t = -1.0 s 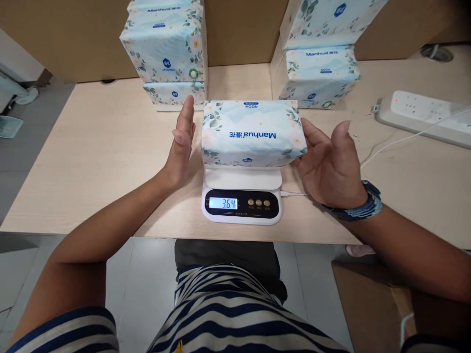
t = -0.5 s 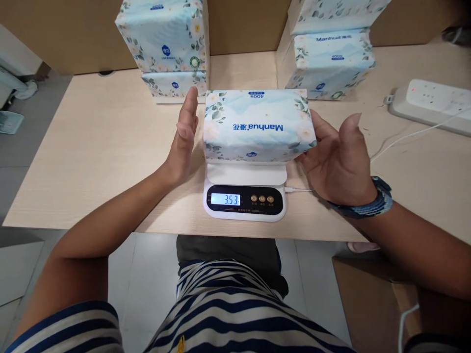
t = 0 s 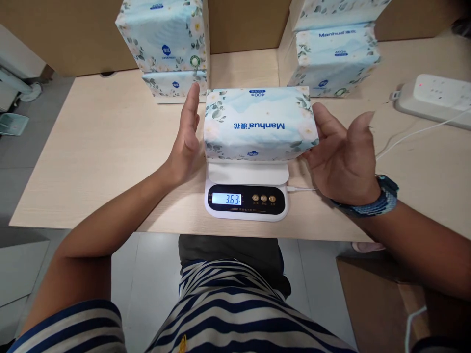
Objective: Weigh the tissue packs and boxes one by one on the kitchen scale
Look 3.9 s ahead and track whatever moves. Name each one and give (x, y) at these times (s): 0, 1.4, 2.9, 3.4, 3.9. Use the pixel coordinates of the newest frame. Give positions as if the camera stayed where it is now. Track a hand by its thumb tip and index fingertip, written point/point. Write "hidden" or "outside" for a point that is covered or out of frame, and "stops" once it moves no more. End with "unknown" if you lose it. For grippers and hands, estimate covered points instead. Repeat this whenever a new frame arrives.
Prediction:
left hand: (187, 154)/(194, 85) (207, 188)/(185, 69) (164, 106)/(175, 94) (183, 146)/(213, 97) unknown
right hand: (359, 130)/(306, 94) (288, 179)/(344, 73) (383, 97)/(328, 90) (363, 135)/(328, 87) unknown

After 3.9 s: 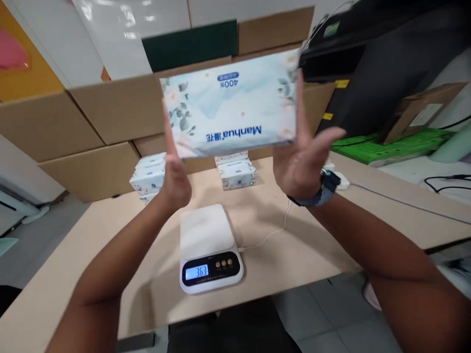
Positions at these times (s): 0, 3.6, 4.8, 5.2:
floral Manhua tissue pack: (232, 105) (232, 166) stops
floral Manhua tissue pack: (148, 177) (148, 177) (200, 219) (211, 217)
left hand: (168, 163)/(176, 108) (134, 206)/(132, 202) (167, 234)/(187, 212) unknown
right hand: (322, 115)/(274, 74) (251, 205)/(259, 178) (232, 225)/(224, 197) (228, 239)/(230, 191)

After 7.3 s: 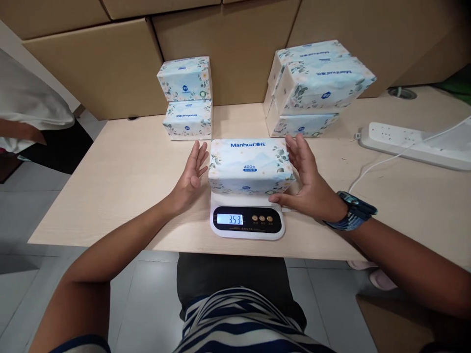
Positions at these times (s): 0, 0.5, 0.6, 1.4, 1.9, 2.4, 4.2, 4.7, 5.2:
floral Manhua tissue pack: (250, 166) (250, 166) (250, 166) (250, 166) (379, 122) (322, 144) hidden (324, 134) (324, 134)
floral Manhua tissue pack: (188, 120) (188, 120) (188, 120) (188, 120) (188, 120) (188, 120) (277, 123) (253, 173) (257, 169)
left hand: (186, 176)/(198, 136) (183, 176)/(202, 138) (184, 177)/(203, 138) (188, 177)/(204, 138) (302, 261)/(259, 103) (310, 129)/(294, 135) (231, 136)/(207, 104) (211, 161)/(216, 171) (213, 162)/(214, 158)

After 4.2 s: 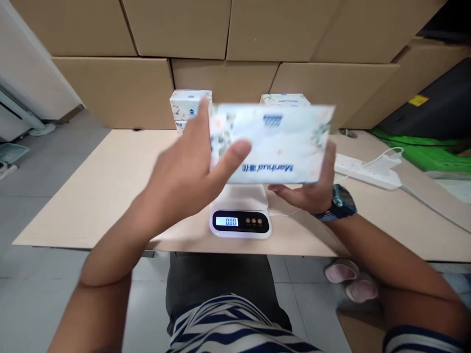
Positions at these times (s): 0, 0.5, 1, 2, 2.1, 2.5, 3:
floral Manhua tissue pack: (269, 144) (248, 183) (251, 180) (250, 176) (251, 176) (251, 178) (252, 180)
left hand: (247, 147)/(221, 127) (216, 170)/(216, 180) (215, 171)/(214, 169) (208, 166)/(213, 162) (208, 165)/(213, 162) (201, 168)/(213, 161) (209, 175)/(219, 165)
right hand: (260, 196)/(300, 141) (261, 208)/(266, 163) (261, 206)/(271, 163) (259, 207)/(274, 164) (260, 208)/(274, 164) stops

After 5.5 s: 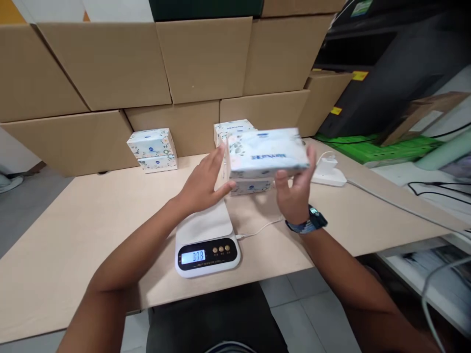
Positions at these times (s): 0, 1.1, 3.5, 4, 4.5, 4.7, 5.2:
floral Manhua tissue pack: (266, 154) (248, 167) stops
floral Manhua tissue pack: (151, 143) (151, 143) (210, 210) stops
right hand: (271, 176)/(298, 148) (187, 195)/(193, 159) (228, 246)/(228, 192) (251, 202)/(227, 184) (241, 201)/(216, 182) (242, 200)/(216, 186) (242, 200)/(212, 191)

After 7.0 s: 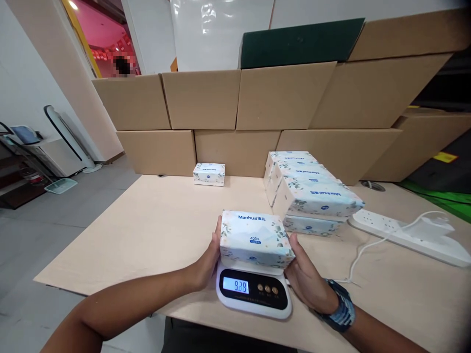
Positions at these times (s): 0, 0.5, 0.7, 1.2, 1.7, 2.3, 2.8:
floral Manhua tissue pack: (255, 238) (258, 240) (269, 251) (342, 246) (322, 241) (312, 249) (312, 249)
right hand: (290, 228)/(265, 216) (266, 260)/(281, 220) (279, 267)/(301, 211) (352, 258)/(359, 226) (329, 264)/(330, 231) (285, 242)/(283, 203) unknown

